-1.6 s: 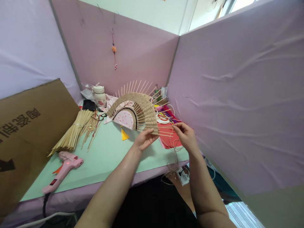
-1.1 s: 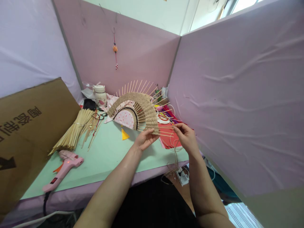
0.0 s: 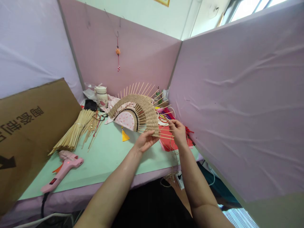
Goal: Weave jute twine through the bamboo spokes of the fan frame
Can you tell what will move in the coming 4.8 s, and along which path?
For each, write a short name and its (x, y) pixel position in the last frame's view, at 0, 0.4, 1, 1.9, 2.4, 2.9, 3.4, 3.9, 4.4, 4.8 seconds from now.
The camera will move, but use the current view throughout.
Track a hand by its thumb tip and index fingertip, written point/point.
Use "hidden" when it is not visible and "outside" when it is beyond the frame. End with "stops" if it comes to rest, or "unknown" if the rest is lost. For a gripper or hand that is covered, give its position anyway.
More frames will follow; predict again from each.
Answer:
woven bamboo fan frame: (136, 113) (135, 112) (135, 113) (135, 113) (134, 114) (134, 114) (134, 113) (134, 114) (132, 115) (129, 121)
jute twine strand: (169, 122) (159, 118) (160, 121) (159, 123) (166, 125) (172, 115) (157, 114) (157, 120) (162, 126) (165, 121)
left hand: (154, 132)/(156, 127) (154, 132)/(157, 126) (153, 131)/(156, 126) (154, 131)/(157, 129) (154, 132)/(156, 129) (154, 132)/(156, 129) (154, 132)/(156, 127) (151, 132)/(153, 130) (142, 130)/(149, 129) (134, 141)/(144, 133)
right hand: (169, 121)/(168, 124) (157, 116)/(157, 118) (159, 119)/(159, 122) (157, 121)/(158, 125) (164, 124)/(165, 126) (173, 114)/(174, 114) (156, 111)/(155, 112) (155, 119)/(155, 121) (159, 124)/(159, 126) (165, 120)/(165, 121)

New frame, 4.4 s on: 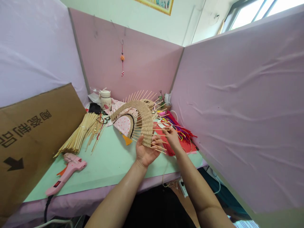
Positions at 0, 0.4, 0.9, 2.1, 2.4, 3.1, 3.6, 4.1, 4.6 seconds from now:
woven bamboo fan frame: (135, 119) (133, 125) (131, 125) (133, 127) (132, 127) stops
jute twine strand: (165, 130) (168, 125) (164, 120) (151, 124) (150, 125) (150, 127) (156, 128) (164, 128) (156, 125)
left hand: (146, 134)/(152, 133) (137, 145)/(147, 137) (136, 147)/(146, 140) (146, 184)/(151, 183) (143, 140)/(141, 136) (148, 137)/(142, 125) (147, 138)/(142, 127) stops
right hand: (162, 128)/(162, 130) (168, 124)/(168, 125) (164, 119)/(165, 121) (149, 121)/(150, 125) (148, 123)/(149, 126) (147, 126)/(148, 127) (153, 127)/(157, 129) (164, 127)/(163, 129) (154, 123)/(155, 125)

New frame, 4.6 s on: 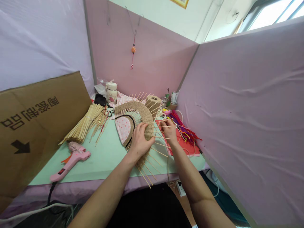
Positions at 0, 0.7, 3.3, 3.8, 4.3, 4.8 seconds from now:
woven bamboo fan frame: (136, 124) (138, 127) (136, 129) (135, 129) (129, 129) (128, 131)
jute twine strand: (162, 123) (157, 123) hidden (143, 108) (136, 107) (139, 103)
left hand: (152, 136)/(149, 124) (154, 138)/(155, 126) (145, 116)/(137, 109) (138, 113)/(135, 105) (130, 113)/(134, 109) (131, 110)/(134, 109)
right hand: (161, 121)/(161, 123) (154, 122)/(154, 124) unknown

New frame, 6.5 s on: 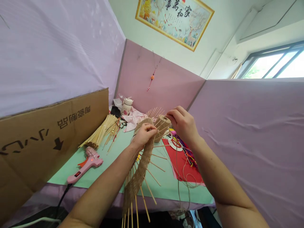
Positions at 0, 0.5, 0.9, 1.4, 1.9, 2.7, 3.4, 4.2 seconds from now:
jute twine strand: (167, 116) (161, 121) (156, 126) (157, 123) (165, 109) (152, 122) (164, 113) (164, 113)
left hand: (157, 130)/(157, 131) (155, 130)/(156, 131) (150, 133)/(150, 128) (146, 134)/(151, 131) (148, 134)/(152, 132) stops
right hand: (168, 115)/(166, 117) (159, 121)/(159, 123) (153, 125)/(154, 127) (156, 121)/(157, 124) (166, 106)/(167, 105) (147, 124)/(148, 124) (164, 111)/(165, 108) (163, 112)/(165, 110)

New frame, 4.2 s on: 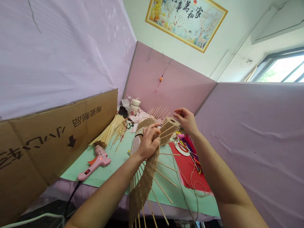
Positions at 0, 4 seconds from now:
woven bamboo fan frame: (144, 153) (131, 111)
jute twine strand: (174, 115) (165, 110)
left hand: (157, 138)/(160, 136) (141, 128)/(139, 124)
right hand: (173, 114)/(174, 112) (165, 106)/(161, 109)

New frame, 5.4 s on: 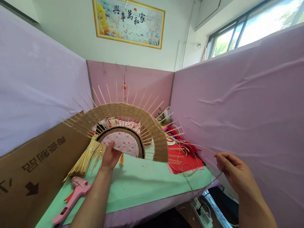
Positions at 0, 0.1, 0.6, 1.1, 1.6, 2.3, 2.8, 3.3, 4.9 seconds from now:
woven bamboo fan frame: (123, 125) (124, 129) (130, 138) (132, 140) (130, 139) (130, 139) (128, 138) (128, 138) (137, 147)
jute twine strand: (215, 155) (218, 159) (181, 163) (163, 153) (170, 155) (178, 155) (176, 158) (175, 161) (159, 158)
left hand: (114, 139)/(115, 136) (111, 139)/(113, 137) (115, 139)/(118, 137) (117, 140)/(120, 137) (115, 140)/(117, 137) (115, 141)/(118, 137) (113, 140)/(116, 137) (113, 140)/(116, 137) (121, 147)/(124, 148)
right hand: (216, 155)/(216, 159) (218, 159)/(220, 164) (184, 158)/(177, 157) (157, 154)/(160, 156) (169, 155)/(168, 158) (177, 154)/(176, 156) (178, 160)/(174, 158) (177, 162)/(173, 161) (154, 152)/(148, 147)

